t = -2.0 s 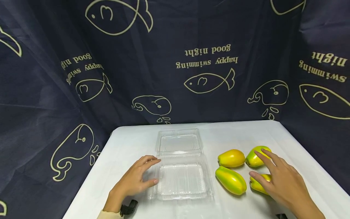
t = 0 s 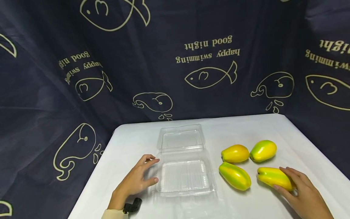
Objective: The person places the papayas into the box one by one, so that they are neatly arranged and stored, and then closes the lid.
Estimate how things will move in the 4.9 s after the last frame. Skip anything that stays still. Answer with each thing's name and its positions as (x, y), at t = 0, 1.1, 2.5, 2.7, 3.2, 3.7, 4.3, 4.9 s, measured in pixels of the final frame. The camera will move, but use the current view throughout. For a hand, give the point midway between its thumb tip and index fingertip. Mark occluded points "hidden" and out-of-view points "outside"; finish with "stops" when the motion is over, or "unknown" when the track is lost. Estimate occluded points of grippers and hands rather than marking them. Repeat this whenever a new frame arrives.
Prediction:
yellow-green papaya: (276, 179) (276, 178) (232, 154) (227, 152) (212, 148) (197, 146) (185, 148) (177, 154)
right hand: (279, 176) (281, 176) (235, 153) (231, 151) (216, 146) (201, 144) (189, 146) (180, 151)

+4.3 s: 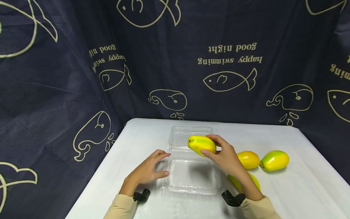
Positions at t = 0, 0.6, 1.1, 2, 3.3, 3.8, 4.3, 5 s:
yellow-green papaya: (202, 145) (192, 151) (189, 154) (185, 159) (183, 162) (182, 161) (182, 162) (184, 164)
right hand: (204, 144) (194, 149) (190, 152) (186, 158) (183, 159) (184, 160) (184, 160) (187, 156)

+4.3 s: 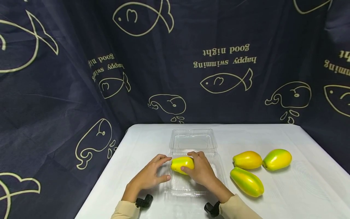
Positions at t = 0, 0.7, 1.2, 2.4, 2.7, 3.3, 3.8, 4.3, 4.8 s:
right hand: (185, 162) (187, 158) (196, 151) (229, 151) (238, 155) (249, 163) (249, 169) (248, 172) (245, 176)

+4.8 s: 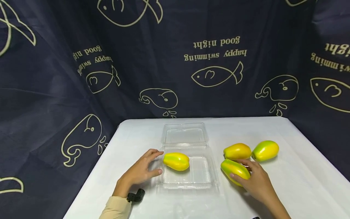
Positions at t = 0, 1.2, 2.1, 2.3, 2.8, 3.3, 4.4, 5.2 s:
yellow-green papaya: (236, 172) (237, 173) (238, 170) (237, 168) (233, 160) (225, 156) (195, 162) (181, 171)
right hand: (235, 169) (236, 170) (237, 167) (236, 165) (232, 157) (224, 155) (195, 162) (180, 171)

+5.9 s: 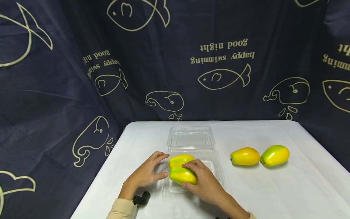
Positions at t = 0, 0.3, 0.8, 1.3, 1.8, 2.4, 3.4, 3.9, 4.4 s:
right hand: (182, 177) (181, 177) (181, 177) (180, 177) (182, 176) (185, 171) (216, 146) (233, 144) (253, 143)

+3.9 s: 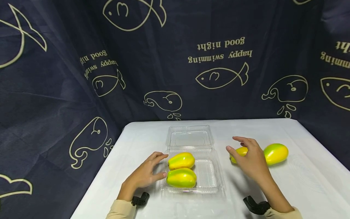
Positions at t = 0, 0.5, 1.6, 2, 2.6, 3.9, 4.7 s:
right hand: (232, 143) (251, 142) (283, 147) (284, 149) (280, 149) (276, 150) (282, 149)

